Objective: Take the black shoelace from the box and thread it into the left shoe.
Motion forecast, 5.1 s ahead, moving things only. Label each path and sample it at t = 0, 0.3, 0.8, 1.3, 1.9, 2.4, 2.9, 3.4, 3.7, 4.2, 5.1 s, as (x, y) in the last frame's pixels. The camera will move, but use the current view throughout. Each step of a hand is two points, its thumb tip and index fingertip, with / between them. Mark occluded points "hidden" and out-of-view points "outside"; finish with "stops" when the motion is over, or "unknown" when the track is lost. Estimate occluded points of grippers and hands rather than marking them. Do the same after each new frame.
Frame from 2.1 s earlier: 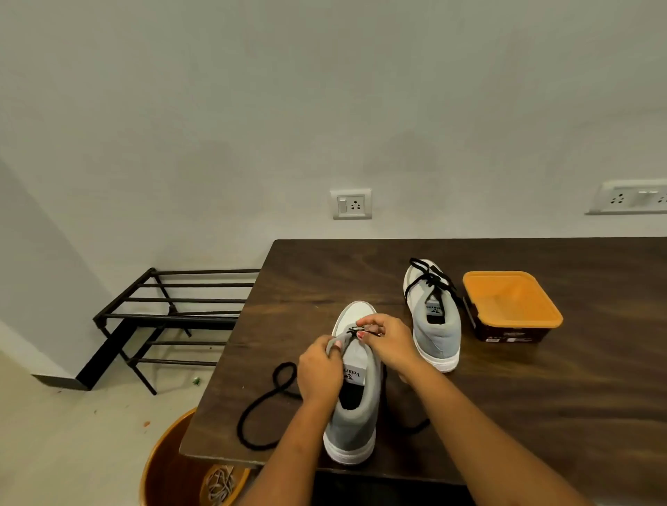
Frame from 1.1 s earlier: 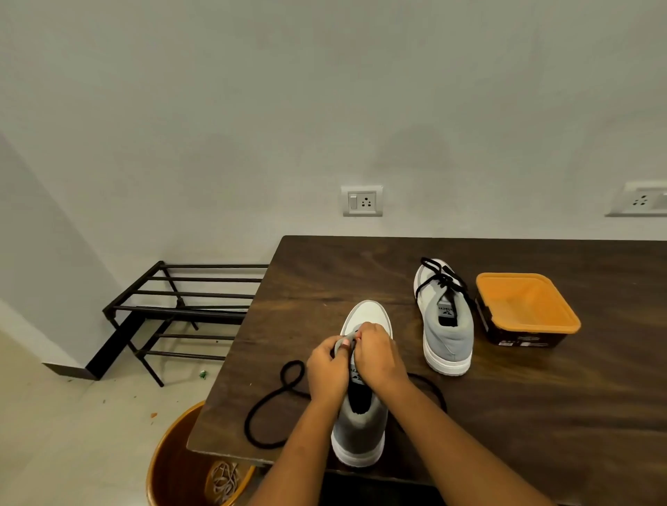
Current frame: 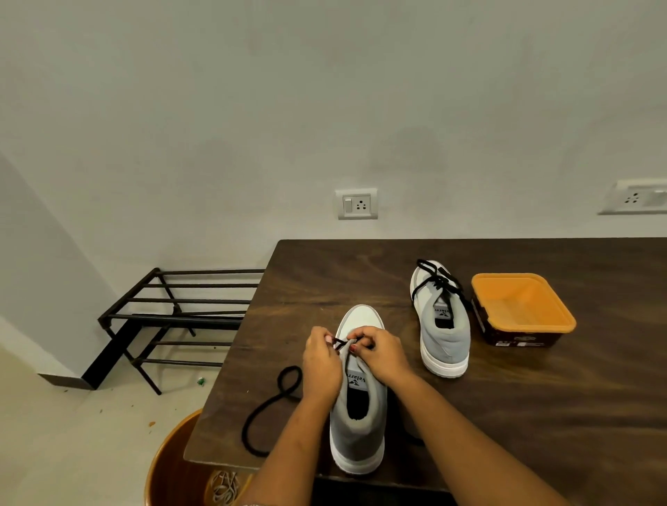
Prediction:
black shoelace: (286, 392) (328, 341) (339, 349) (328, 329) (301, 388) (342, 349) (327, 360) (340, 353) (333, 351) (322, 366) (351, 350)
left hand: (323, 341)/(331, 343) (275, 312)/(280, 309) (338, 356)/(341, 350) (272, 293)/(276, 292) (265, 391)/(270, 401) (340, 357)/(336, 362) (326, 355)/(328, 358) (335, 358)/(344, 353) (332, 341)/(328, 334) (320, 284)/(313, 259) (356, 313)/(360, 328)
right hand: (353, 346)/(346, 341) (358, 349)/(350, 345) (360, 348)/(348, 347) (357, 353)/(352, 350) (361, 352)/(351, 346) (366, 364)/(369, 336) (374, 354)/(367, 336) (377, 357)/(369, 335) (378, 358)/(369, 336) (312, 344)/(307, 333) (364, 323)/(354, 320)

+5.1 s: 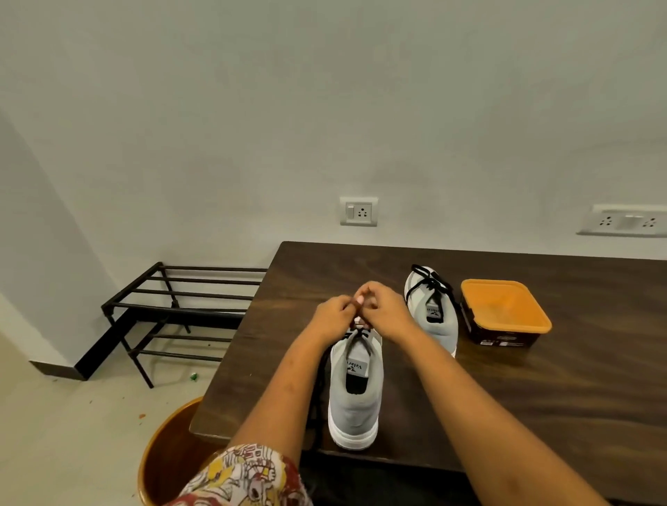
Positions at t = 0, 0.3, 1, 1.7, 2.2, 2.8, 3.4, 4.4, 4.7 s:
black shoelace: (352, 334) (360, 330) (371, 330) (364, 329) (365, 333) (379, 331) (397, 321) (412, 308) (420, 318)
left hand: (358, 302)/(360, 316) (348, 327)/(353, 332) (362, 326)/(365, 325) (367, 329)/(365, 328) (367, 334)/(365, 332) (366, 334)/(365, 330) (359, 336)/(356, 324) (354, 338)/(354, 324) (349, 337)/(352, 331)
right hand: (365, 311)/(356, 307) (358, 354)/(366, 344) (385, 342)/(378, 343) (380, 342)/(374, 342) (377, 338)/(370, 339) (425, 304)/(423, 299) (458, 281)/(452, 283) (445, 271)/(441, 278) (452, 265)/(449, 276)

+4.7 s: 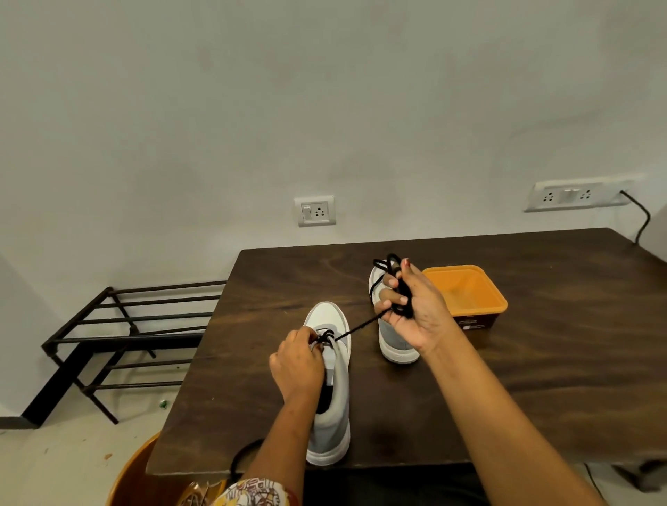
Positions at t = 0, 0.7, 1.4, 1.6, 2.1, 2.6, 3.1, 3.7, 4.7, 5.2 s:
black shoelace: (375, 318) (360, 351) (358, 369) (359, 375) (362, 375) (356, 362) (342, 340) (344, 347) (402, 389) (331, 340)
left hand: (311, 344)/(314, 338) (323, 378)/(312, 348) (310, 393)/(314, 352) (311, 389)/(314, 352) (308, 392)/(316, 351) (311, 381)/(331, 353) (314, 339)/(317, 338) (314, 343)/(319, 336) (380, 370)/(397, 357) (292, 311)/(317, 304)
right hand: (402, 260)/(398, 272) (370, 319)/(363, 334) (376, 385)/(370, 351) (375, 391)/(371, 359) (379, 373)/(366, 371) (378, 328)/(364, 335) (370, 348)/(337, 330) (351, 343)/(356, 355) (400, 293)/(388, 296) (354, 339)/(348, 346)

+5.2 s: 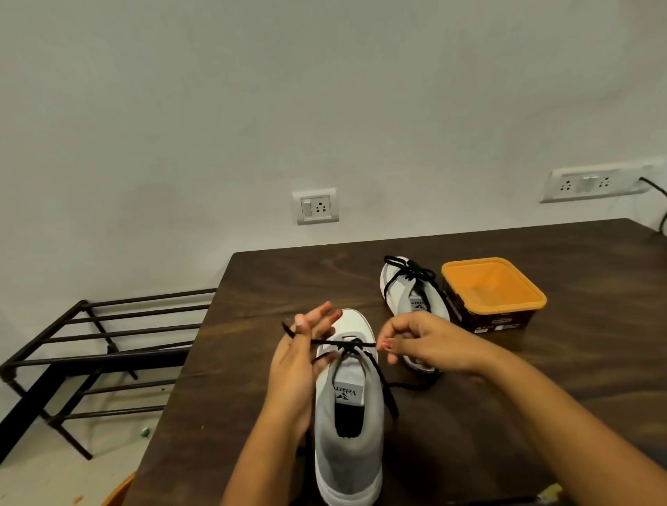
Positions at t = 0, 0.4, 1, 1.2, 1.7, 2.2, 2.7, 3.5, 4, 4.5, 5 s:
black shoelace: (354, 345) (354, 353) (345, 347) (343, 349) (339, 351) (340, 350) (329, 355) (352, 359) (296, 357) (346, 349) (319, 368)
left hand: (304, 310)/(334, 302) (345, 323)/(338, 289) (332, 356)/(336, 358) (326, 360)/(336, 362) (326, 358)/(337, 359) (331, 361)/(341, 352) (314, 354)/(324, 360) (333, 351)/(333, 365) (157, 309)/(163, 310) (331, 356)/(332, 361) (315, 351)/(313, 393)
right hand: (382, 344)/(375, 352) (344, 335)/(335, 345) (351, 344)/(344, 342) (342, 348)/(338, 348) (338, 346)/(334, 352) (335, 353)/(333, 357) (338, 355)/(327, 355) (341, 381)/(331, 359) (339, 381)/(327, 351) (345, 382)/(339, 341) (348, 364)/(345, 349)

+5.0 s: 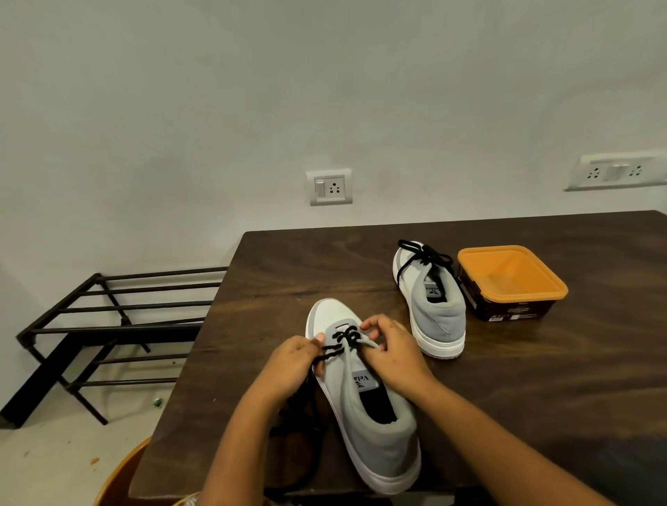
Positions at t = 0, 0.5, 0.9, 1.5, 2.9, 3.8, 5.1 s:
black shoelace: (331, 348) (332, 347) (334, 318) (331, 336) (295, 375) stops
left hand: (328, 331)/(325, 372) (316, 315)/(323, 336) (323, 288)/(316, 248) (303, 301)/(295, 303) (376, 349)/(369, 348) (366, 340)/(362, 341) (359, 347)/(367, 347)
right hand: (359, 346)/(357, 331) (380, 335)/(372, 326) (325, 329)/(324, 339) (363, 299)/(356, 307) (382, 333)/(381, 345) (376, 333)/(374, 342) (371, 333)/(369, 340)

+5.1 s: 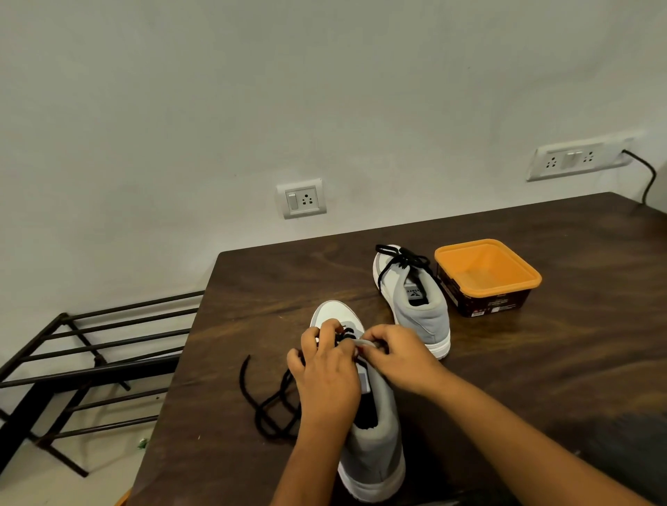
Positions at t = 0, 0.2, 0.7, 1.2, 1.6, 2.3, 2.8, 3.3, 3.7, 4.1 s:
black shoelace: (285, 396) (285, 396) (281, 396) (351, 338) (362, 339) (375, 330) (378, 343) (373, 350) (370, 350) (356, 336)
left hand: (346, 360)/(353, 359) (347, 364)/(354, 364) (347, 365)/(351, 360) (352, 359)/(344, 350) (344, 344)/(328, 323) (333, 347)/(324, 337) (346, 347)/(340, 341) (329, 345)/(335, 353) (328, 355)/(335, 356) (332, 356)/(332, 359)
right hand: (356, 345)/(354, 352) (354, 347)/(352, 354) (359, 340)/(348, 345) (382, 319)/(373, 324) (393, 276)/(388, 286) (458, 226)/(462, 232) (482, 199)/(468, 243) (384, 313)/(370, 298) (370, 310)/(361, 302) (383, 329)/(358, 327)

